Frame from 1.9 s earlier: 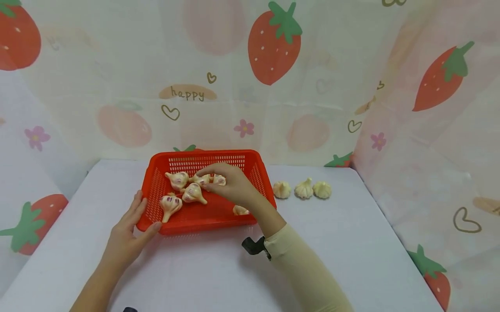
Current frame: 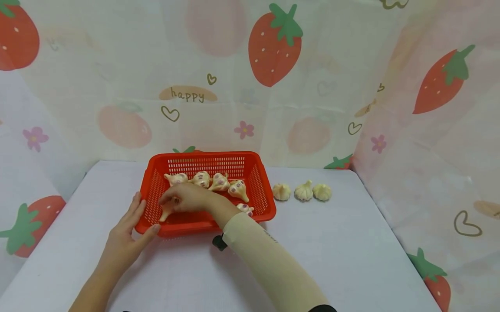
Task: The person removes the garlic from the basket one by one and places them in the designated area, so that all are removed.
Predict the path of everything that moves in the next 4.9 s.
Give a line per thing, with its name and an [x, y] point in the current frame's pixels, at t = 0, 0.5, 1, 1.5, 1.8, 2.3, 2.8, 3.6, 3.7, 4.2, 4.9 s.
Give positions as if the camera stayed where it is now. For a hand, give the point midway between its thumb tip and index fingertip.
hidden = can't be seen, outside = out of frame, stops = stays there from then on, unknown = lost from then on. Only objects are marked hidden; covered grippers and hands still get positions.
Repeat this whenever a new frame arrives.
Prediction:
garlic bulb with purple marks: [169, 207] [172, 201] [178, 198] [183, 204] [183, 205] [172, 198] [176, 196] [219, 203] [225, 202] [249, 201] [281, 198]
right hand: [169, 203] [173, 195] [175, 195] [177, 200] [176, 199] [169, 188] [177, 186] [220, 198] [226, 199] [251, 197] [282, 192]

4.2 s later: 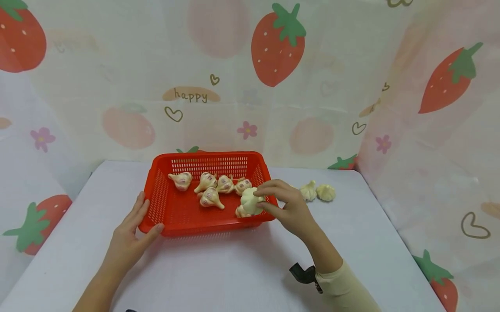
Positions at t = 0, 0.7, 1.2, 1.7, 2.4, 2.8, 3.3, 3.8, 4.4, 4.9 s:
garlic bulb with purple marks: [252, 201] [284, 199] [302, 189] [328, 178] [347, 179] [346, 181] [346, 187] stops
right hand: [253, 198] [284, 193] [304, 184] [329, 175] [344, 175] [343, 175] [342, 179] stops

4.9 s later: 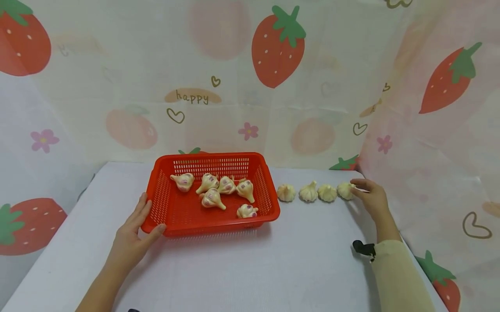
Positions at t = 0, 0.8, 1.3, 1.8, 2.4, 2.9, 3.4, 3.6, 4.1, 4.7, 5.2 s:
right hand: [341, 183] [342, 175] [331, 169] [307, 162] [273, 162] [251, 164] [231, 170] [224, 173] [215, 179] [215, 188] [215, 196]

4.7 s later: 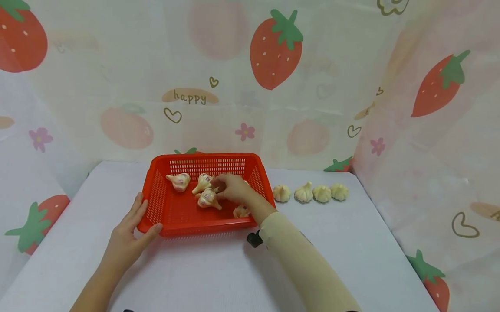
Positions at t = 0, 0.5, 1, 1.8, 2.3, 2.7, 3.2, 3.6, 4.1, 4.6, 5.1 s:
garlic bulb with purple marks: [208, 198] [207, 199] [207, 200] [206, 198] [209, 193] [221, 187] [238, 183] [251, 181] [268, 179] [295, 177] [324, 175]
right hand: [211, 188] [212, 196] [213, 199] [212, 183] [213, 179] [223, 174] [241, 172] [254, 170] [270, 169] [296, 168] [323, 167]

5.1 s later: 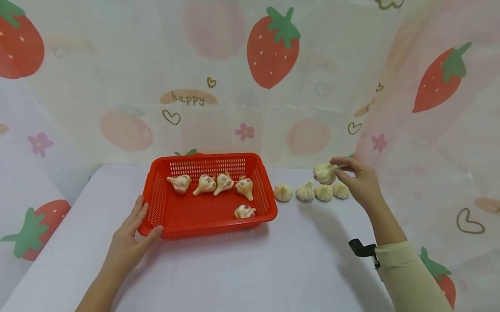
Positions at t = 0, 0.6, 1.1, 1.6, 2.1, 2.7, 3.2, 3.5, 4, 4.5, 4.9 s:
garlic bulb with purple marks: [325, 173] [348, 172] [358, 175] [361, 182] [360, 189] stops
right hand: [324, 165] [346, 163] [356, 166] [357, 174] [356, 180] [350, 182] [350, 183] [352, 184] [351, 183] [352, 179] [346, 177]

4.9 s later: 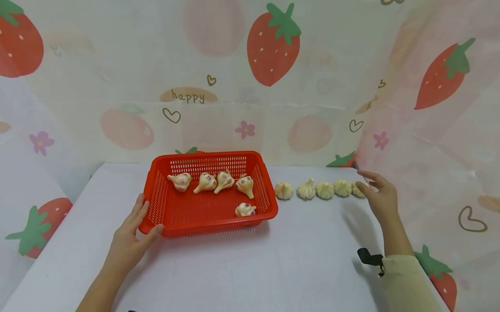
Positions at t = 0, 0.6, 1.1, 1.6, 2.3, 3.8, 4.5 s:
garlic bulb with purple marks: [245, 210] [245, 210] [245, 210] [245, 210] [245, 210] [243, 210] [233, 211]
right hand: [347, 175] [320, 179] [296, 183] [275, 186] [254, 186] [242, 203] [230, 206]

